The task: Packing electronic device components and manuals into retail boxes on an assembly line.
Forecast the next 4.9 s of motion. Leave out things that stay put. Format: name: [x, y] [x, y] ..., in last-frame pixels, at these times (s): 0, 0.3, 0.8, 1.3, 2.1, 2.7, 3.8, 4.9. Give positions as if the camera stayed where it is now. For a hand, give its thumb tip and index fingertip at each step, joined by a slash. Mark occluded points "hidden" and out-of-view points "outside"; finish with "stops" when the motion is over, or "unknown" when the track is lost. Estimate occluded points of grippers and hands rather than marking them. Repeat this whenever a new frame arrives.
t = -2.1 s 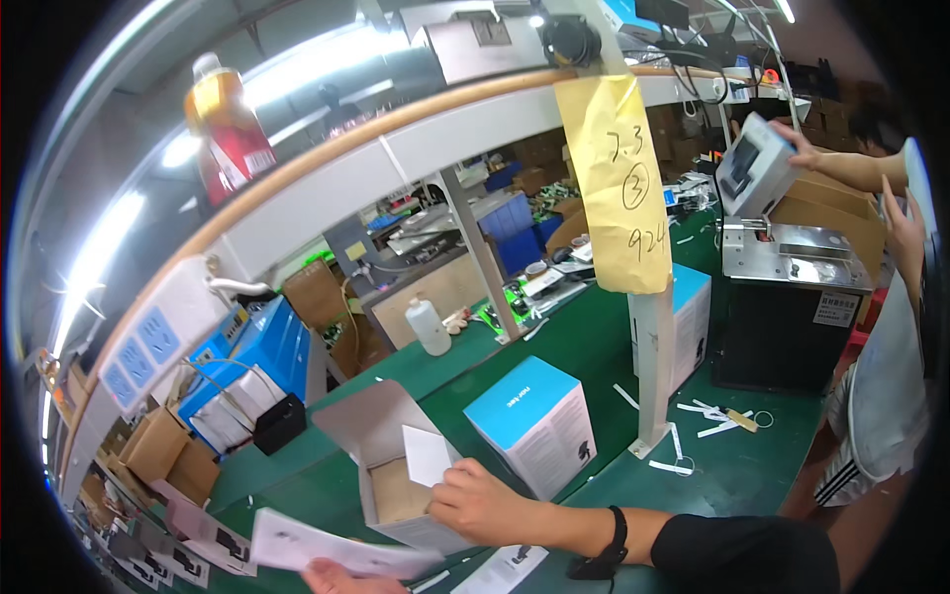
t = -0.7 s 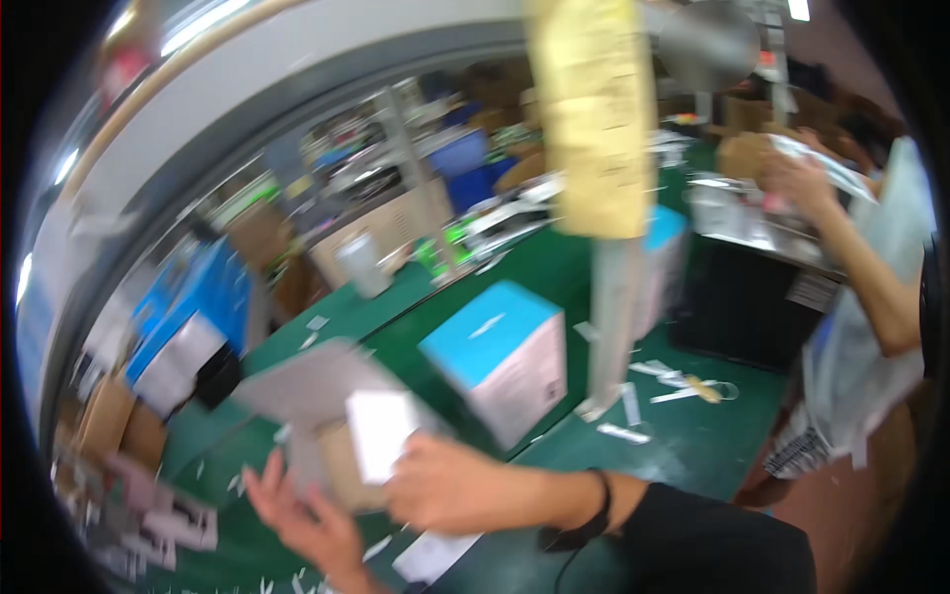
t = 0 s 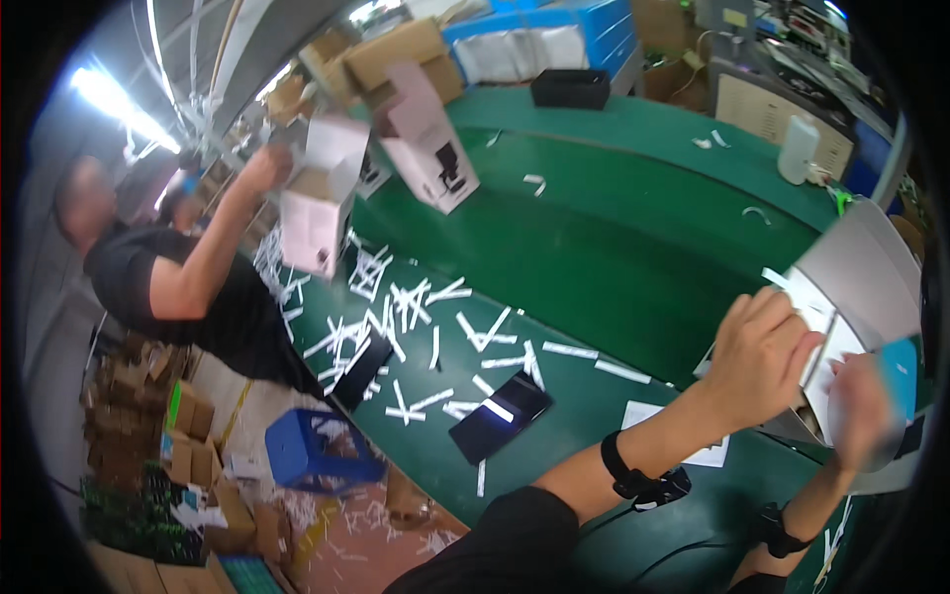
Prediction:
white retail box with blue lid: [824, 339] [779, 338] [772, 361] [784, 357] [794, 364] [795, 351] [832, 367] [871, 405]
left hand: [808, 340]/[799, 331] [758, 305]/[736, 225] [769, 358]/[779, 320] [784, 378]/[784, 311] [792, 415]/[799, 375] [792, 389]/[796, 375] [805, 404]/[833, 373] [696, 461]/[721, 416]
right hand: [855, 378]/[842, 380] [816, 345]/[840, 298] [801, 397]/[820, 353] [799, 408]/[830, 369] [835, 459]/[831, 410] [820, 410]/[829, 408] [859, 453]/[872, 414] [807, 495]/[814, 467]

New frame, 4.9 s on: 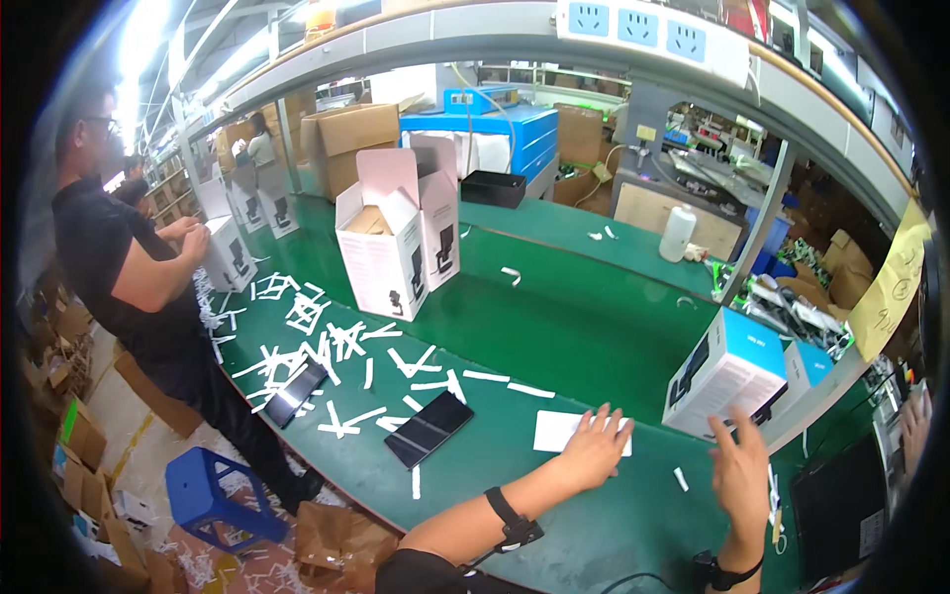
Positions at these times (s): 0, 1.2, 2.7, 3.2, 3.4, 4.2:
white retail box with blue lid: [383, 249] [445, 263] [622, 315] [628, 307] [659, 307] [641, 305]
white instruction leaflet: [579, 434] [588, 426] [582, 429] [598, 416] [594, 301] hidden
left hand: [613, 469]/[627, 425] [611, 450]/[624, 434] [595, 462]/[611, 436] [581, 428]/[598, 409] [603, 298]/[586, 269] [620, 253]/[597, 222]
right hand: [725, 450]/[720, 421] [486, 262]/[493, 235] [616, 335]/[619, 285] [614, 324]/[628, 293] [675, 303]/[709, 281] [668, 302]/[687, 283]

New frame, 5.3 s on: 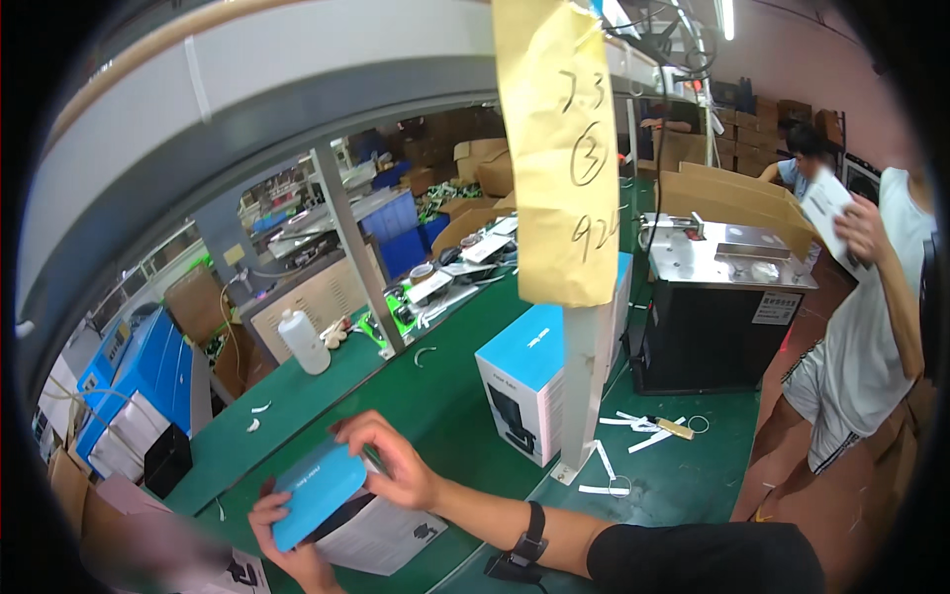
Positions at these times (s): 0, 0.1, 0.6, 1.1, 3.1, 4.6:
white retail box with blue lid: [361, 517] [361, 511] [362, 503] [372, 494] [443, 429] [443, 429]
left hand: [303, 515]/[276, 510] [319, 525]/[291, 510] [309, 516]/[285, 497] [342, 510]/[324, 503] unknown
right hand: [358, 471]/[348, 443] [363, 496]/[346, 465] [353, 482]/[347, 464] [369, 489]/[377, 473] outside outside

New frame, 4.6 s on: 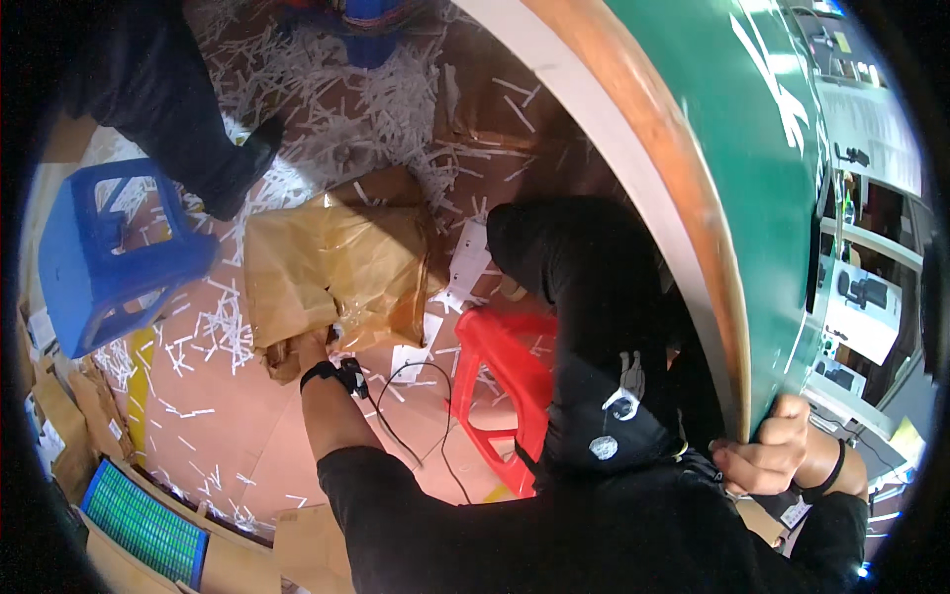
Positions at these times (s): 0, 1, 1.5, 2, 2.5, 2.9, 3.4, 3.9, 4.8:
stack of white instruction leaflets: hidden hidden hidden hidden hidden [412, 287] outside [808, 369] [770, 460]
left hand: [341, 327]/[341, 313] [328, 354]/[309, 350] [654, 311]/[644, 266] [648, 277]/[649, 242] [463, 268]/[451, 246] [407, 287]/[373, 280] outside [781, 389]/[789, 352] [776, 458]/[790, 421]
right hand: [721, 478]/[725, 458] [685, 453]/[686, 444] [632, 522]/[638, 480] [632, 465]/[634, 428] [683, 426]/[680, 425] [697, 441]/[700, 446] [780, 488]/[819, 486] [800, 405]/[813, 392] [767, 444]/[757, 449]

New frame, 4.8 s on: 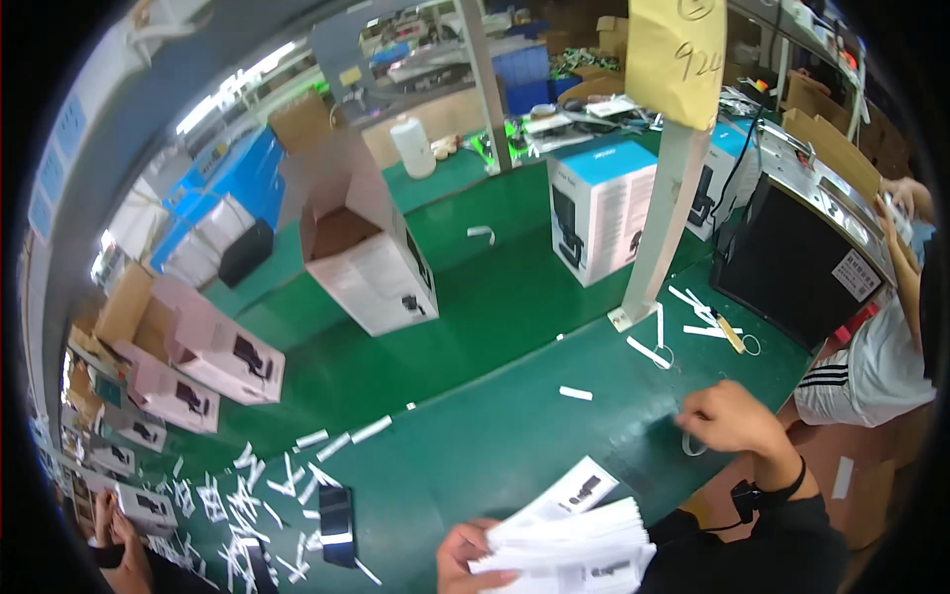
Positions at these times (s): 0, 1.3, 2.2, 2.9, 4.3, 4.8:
white retail box with blue lid: [368, 255] [368, 255] [403, 249] [427, 236] [442, 224] [441, 223]
stack of white instruction leaflets: [564, 542] [492, 441] [522, 450] [507, 418] stops
white instruction leaflet: hidden hidden hidden [384, 157] [379, 177] [380, 187]
thin rubber band: [693, 443] [743, 396] stops
left hand: [510, 567]/[490, 537] [428, 452]/[424, 436] [480, 470]/[464, 446] [390, 197]/[383, 206] [384, 183]/[358, 146] [403, 202]/[397, 193]
right hand: [676, 430]/[692, 429] [484, 340]/[485, 298] [435, 255]/[451, 219] [443, 234]/[474, 190] [465, 210]/[481, 180] [469, 201]/[485, 174]

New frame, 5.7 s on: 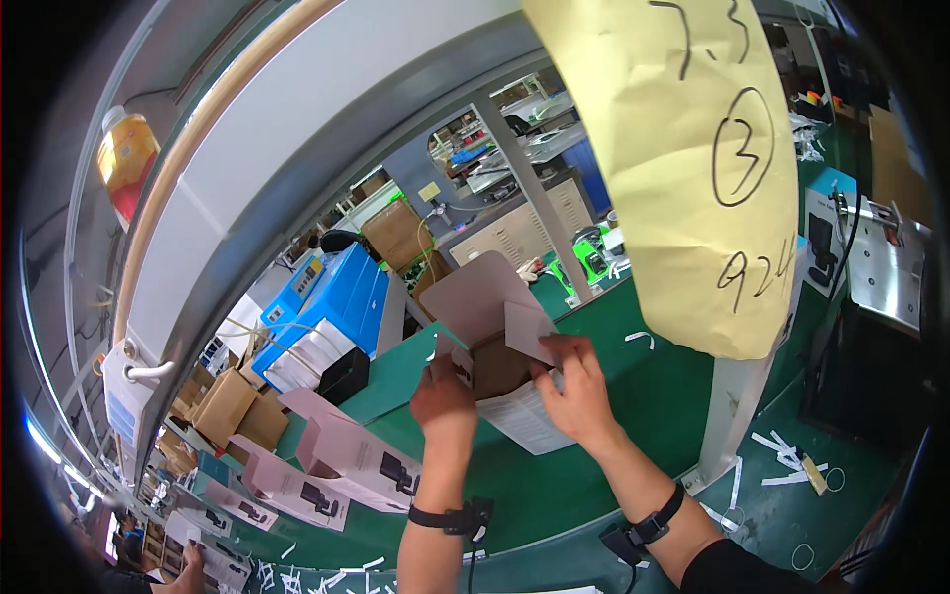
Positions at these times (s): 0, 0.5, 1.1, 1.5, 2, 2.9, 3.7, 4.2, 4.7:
white retail box with blue lid: [514, 379] [521, 375] [517, 371] [518, 364] [544, 361] [529, 390] [542, 419] [539, 406] [562, 400]
white instruction leaflet: [453, 361] [456, 357] [457, 348] [455, 332] hidden hidden hidden hidden hidden
left hand: [458, 366]/[446, 355] [469, 375]/[448, 355] [463, 363]/[451, 361] [472, 357]/[459, 350] [498, 350]/[496, 336] [495, 389]/[489, 366] [512, 400]/[487, 367] [502, 383]/[465, 366] [508, 385]/[513, 381]
right hand: [538, 370]/[549, 339] [547, 365]/[557, 334] [538, 368]/[549, 329] [536, 372]/[547, 327] [563, 360]/[581, 326] [561, 363]/[563, 333] [569, 377]/[566, 336] [542, 429]/[534, 399] [511, 433]/[537, 397]

